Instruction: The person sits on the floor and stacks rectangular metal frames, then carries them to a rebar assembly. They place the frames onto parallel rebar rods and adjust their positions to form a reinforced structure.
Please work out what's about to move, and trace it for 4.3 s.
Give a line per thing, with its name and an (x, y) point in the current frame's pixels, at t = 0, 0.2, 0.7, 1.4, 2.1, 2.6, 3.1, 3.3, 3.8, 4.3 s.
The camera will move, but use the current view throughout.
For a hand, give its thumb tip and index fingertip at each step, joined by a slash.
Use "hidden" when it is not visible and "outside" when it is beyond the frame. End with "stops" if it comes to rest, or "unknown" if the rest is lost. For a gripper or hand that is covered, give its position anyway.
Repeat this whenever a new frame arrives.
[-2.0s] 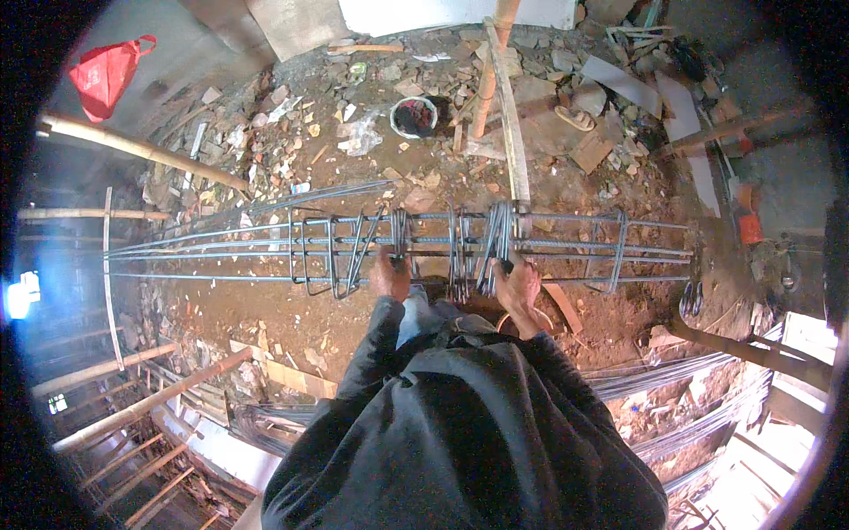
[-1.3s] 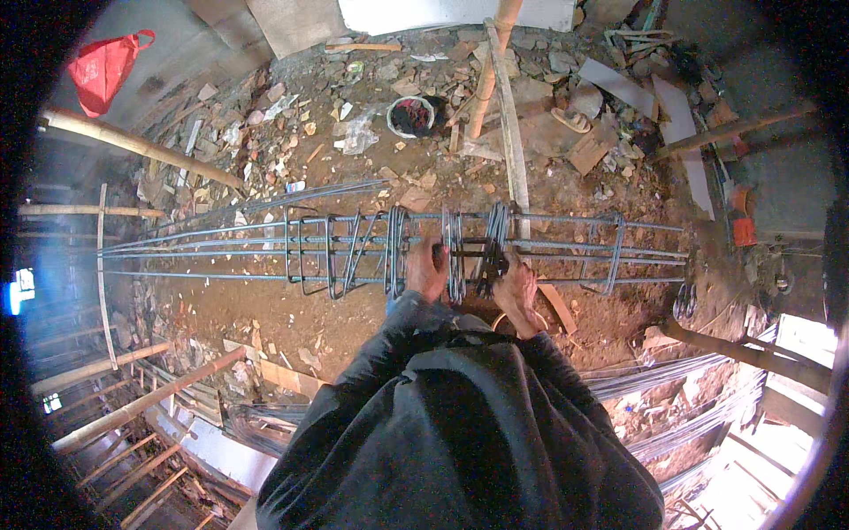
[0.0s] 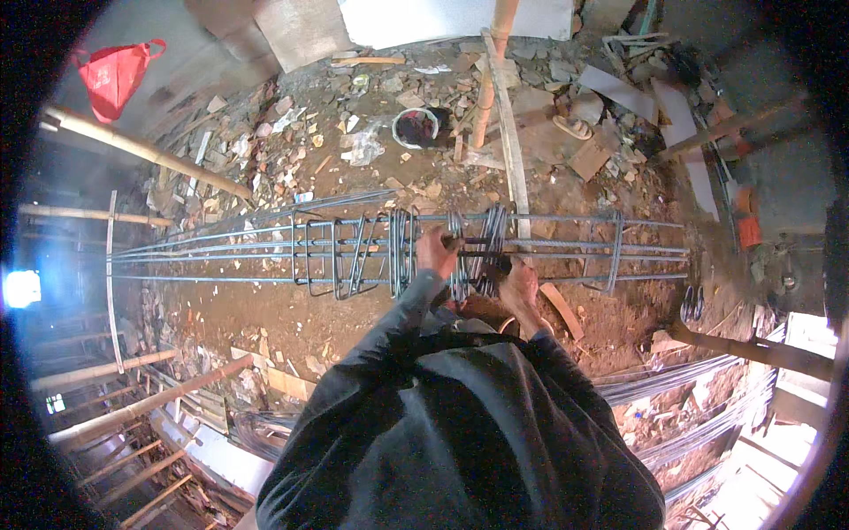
bunch of rectangular steel stirrups: (401, 252) (401, 252) (401, 252) (401, 252) (401, 252) (398, 243) (377, 240) (385, 250) (385, 238) (385, 238)
small bunch of rectangular steel stirrups: (458, 254) (457, 248) (453, 246) (429, 240) (435, 244) (412, 243) (388, 238) (396, 250) (400, 237) (400, 237)
thick bunch of rectangular steel stirrups: (492, 246) (493, 240) (491, 240) (476, 244) (474, 243) (428, 240) (401, 235) (410, 242) stops
left hand: (463, 237)/(448, 231) (458, 253)/(441, 245) (456, 254)/(439, 243) (434, 249)/(421, 243) (375, 240)/(353, 228) (382, 245)/(367, 221) (386, 212)/(377, 190) (416, 211)/(409, 192) (535, 256)/(537, 240) (530, 297)/(544, 266)
right hand: (494, 268)/(508, 259) (483, 258)/(500, 256) (483, 263)/(495, 259) (470, 242)/(489, 235) (477, 240)/(504, 225) (436, 246)/(455, 239) (393, 250)/(402, 247) (501, 245)/(508, 239) (627, 284)/(621, 285) (551, 355)/(544, 359)

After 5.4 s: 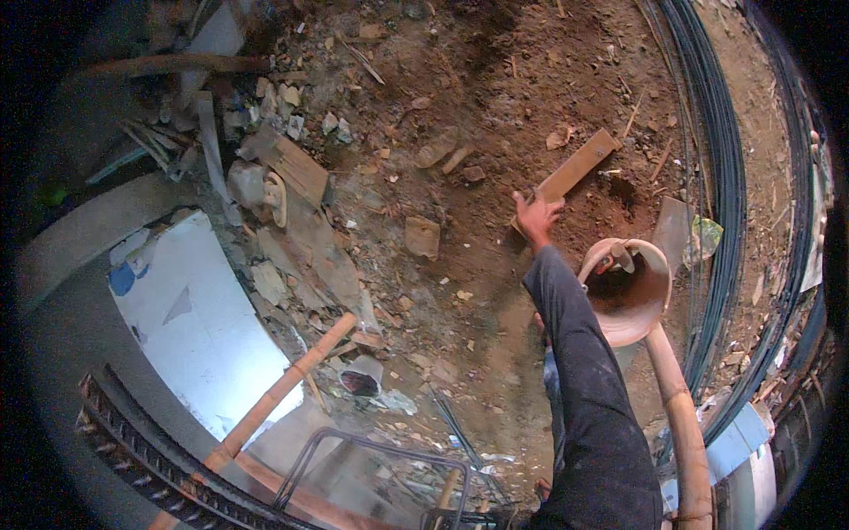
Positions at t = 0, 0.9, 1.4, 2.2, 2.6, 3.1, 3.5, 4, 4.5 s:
short wooden plank: (568, 176) (565, 176) (551, 183) (192, 111) (181, 116) (102, 330) (159, 11) (101, 334) (120, 312)
long steel rebar rod: (421, 432) (421, 432) (421, 432) (421, 432) (421, 432) (393, 417) (391, 423) (394, 425) (401, 426)
right hand: (514, 194)/(539, 186) (518, 199)/(544, 203) (532, 200)/(543, 193) outside (227, 15)/(292, 35) unknown

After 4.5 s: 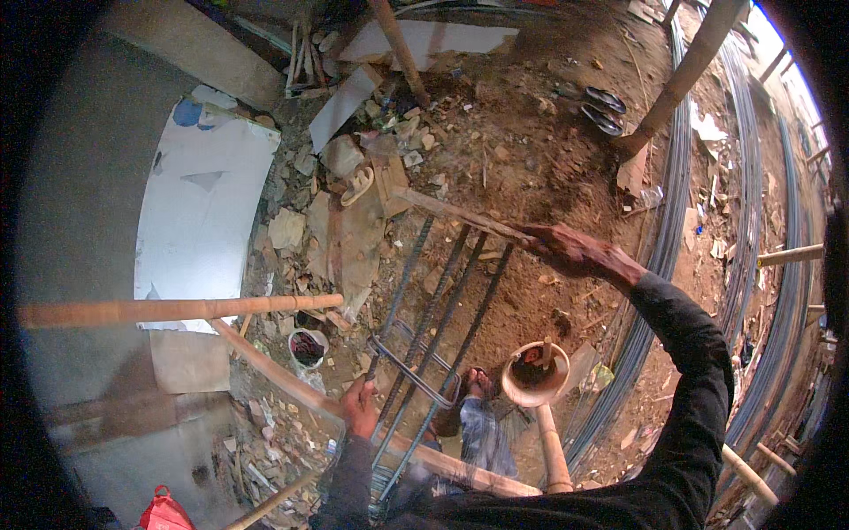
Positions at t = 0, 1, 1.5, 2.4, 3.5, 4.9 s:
short wooden plank: (471, 219) (519, 150) (489, 225) (547, 310) (543, 327) (543, 327)
rectangular steel stirrup: (411, 375) (411, 375) (411, 375) (411, 375) (409, 393) (398, 403)
rectangular steel stirrup: (417, 367) (417, 367) (417, 367) (417, 367) (437, 332) (426, 338)
long steel rebar rod: (370, 375) (374, 369) (367, 373) (374, 397) stops
left hand: (370, 382)/(372, 381) (370, 380)/(373, 377) (367, 383)/(369, 381) (413, 422)/(405, 415) (426, 404)/(422, 398) (419, 420)/(420, 417)
right hand: (527, 247)/(515, 226) (552, 190)/(541, 179) (556, 249)/(536, 222) (548, 329)/(555, 319) (479, 354)/(473, 334) (451, 358)/(446, 349)

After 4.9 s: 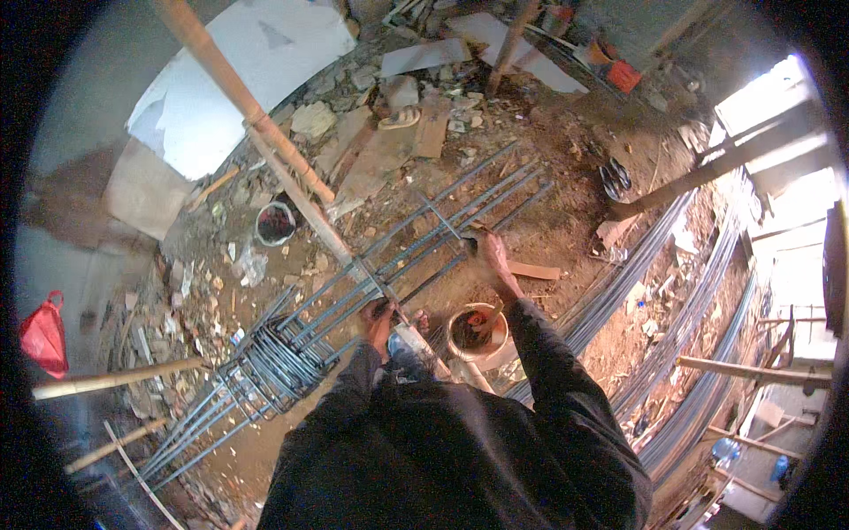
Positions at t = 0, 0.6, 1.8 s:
left hand: (391, 302)/(390, 302) (370, 261)/(358, 256) (406, 223)/(392, 208)
right hand: (466, 244)/(465, 235) (504, 239)/(500, 238) (493, 242)/(498, 246)

